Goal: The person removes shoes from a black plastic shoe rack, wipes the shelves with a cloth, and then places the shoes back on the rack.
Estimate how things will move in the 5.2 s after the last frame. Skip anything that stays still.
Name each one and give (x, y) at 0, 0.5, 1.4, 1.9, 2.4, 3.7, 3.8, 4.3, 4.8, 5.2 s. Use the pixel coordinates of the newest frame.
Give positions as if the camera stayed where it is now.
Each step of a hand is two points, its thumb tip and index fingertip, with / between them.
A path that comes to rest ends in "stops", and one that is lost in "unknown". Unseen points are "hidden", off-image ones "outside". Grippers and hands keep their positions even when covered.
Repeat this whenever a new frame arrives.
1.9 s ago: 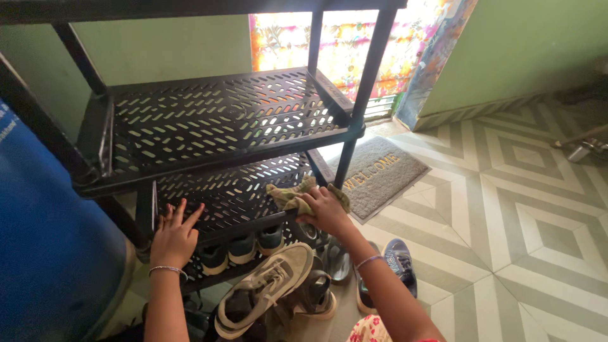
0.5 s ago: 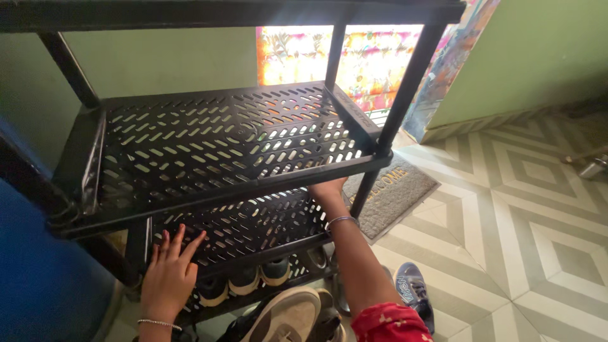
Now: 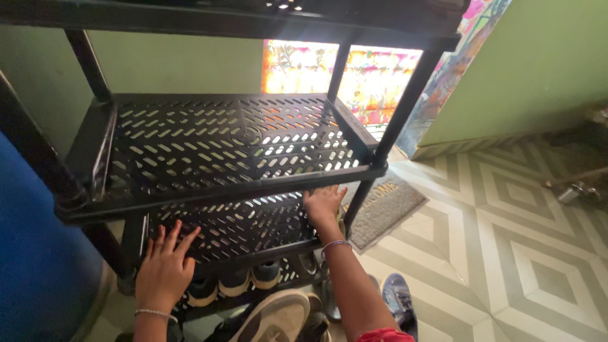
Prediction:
yellow-green cleaning cloth: hidden (303, 203) (256, 222) (224, 234) hidden (258, 248) (275, 243) (290, 224) (265, 224) (265, 210)
left hand: (186, 254)/(195, 226) (187, 251)/(193, 224) (191, 256)/(178, 217) (192, 255)/(183, 222) (193, 253)/(176, 213) (199, 253)/(184, 227) (196, 253)/(181, 228) (205, 252)/(191, 228) (199, 252)/(184, 226) (198, 254)/(186, 227)
right hand: (306, 189)/(322, 174) (272, 217)/(292, 196) (276, 202)/(280, 196) (206, 211)/(208, 192) (167, 201)/(153, 184) (263, 269)/(270, 240) (278, 261)/(288, 237) (292, 227)/(300, 233) (277, 195)/(267, 200) (253, 230)/(267, 203)

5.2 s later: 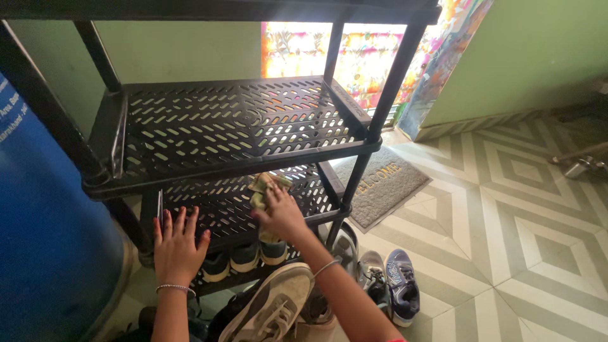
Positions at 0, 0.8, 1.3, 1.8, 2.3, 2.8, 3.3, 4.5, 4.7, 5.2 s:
yellow-green cleaning cloth: (267, 190) (192, 202) (272, 192) (297, 197) (309, 198) (259, 216) (348, 184) (363, 121) (362, 124) (364, 141)
left hand: (206, 232)/(194, 208) (192, 235)/(182, 200) (193, 236)/(188, 209) stops
right hand: (257, 209)/(269, 184) (197, 211)/(186, 192) (268, 174)/(270, 171) (296, 174)/(303, 166) (302, 197)/(307, 201) (251, 212)/(259, 220) (377, 193)/(363, 182) (364, 106)/(376, 103) (359, 120)/(380, 116) (344, 144)/(357, 137)

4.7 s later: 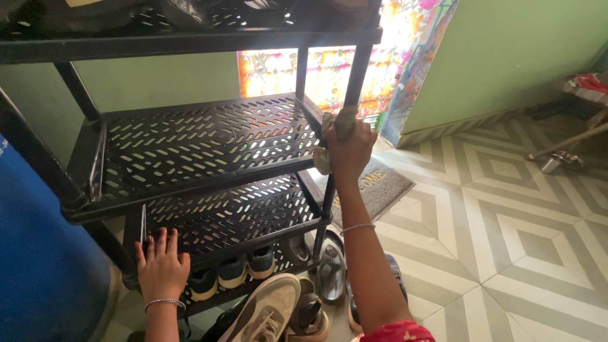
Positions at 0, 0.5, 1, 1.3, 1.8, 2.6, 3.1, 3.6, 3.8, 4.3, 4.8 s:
yellow-green cleaning cloth: (334, 133) (335, 149) (208, 152) (118, 172) (160, 216) (165, 184) (165, 177) (183, 186) (203, 171) (265, 147) (195, 116)
left hand: (180, 252)/(172, 229) (182, 251)/(172, 229) (182, 251)/(172, 228) (182, 251)/(172, 227) (187, 250)/(176, 235) (184, 252)/(173, 242) (117, 231)/(121, 220) (150, 153)/(129, 135) (159, 163)/(132, 142) stops
right hand: (331, 130)/(351, 125) (316, 153)/(329, 145) (205, 167)/(218, 162) (122, 188)/(139, 182) (107, 201)/(127, 191) (137, 147)/(112, 126) (152, 152)/(111, 134) (189, 161)/(148, 148) (222, 146)/(187, 133) (270, 126)/(268, 113) (202, 131)/(183, 117)

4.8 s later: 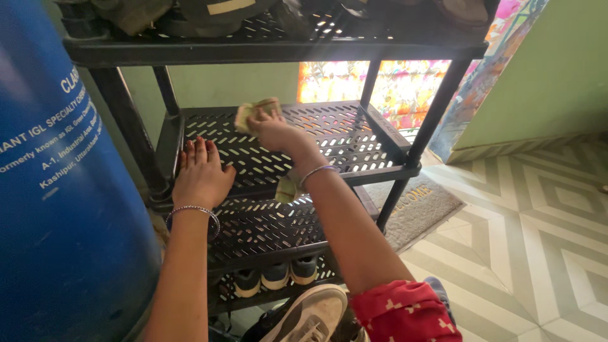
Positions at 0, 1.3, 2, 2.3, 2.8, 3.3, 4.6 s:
yellow-green cleaning cloth: (258, 118) (338, 151) (323, 164) (322, 165) (272, 179) (237, 193) (375, 172)
left hand: (229, 164)/(205, 139) (223, 165)/(205, 141) (216, 160)/(209, 143) (216, 158)/(208, 142) (215, 155)/(209, 142) (214, 151)/(210, 141) (214, 155)/(214, 149)
right hand: (264, 134)/(247, 118) (339, 122)/(347, 107) (350, 148)/(355, 148) (345, 144)/(352, 158) (292, 157)/(302, 169) (243, 182)/(256, 176) (354, 193)/(382, 178)

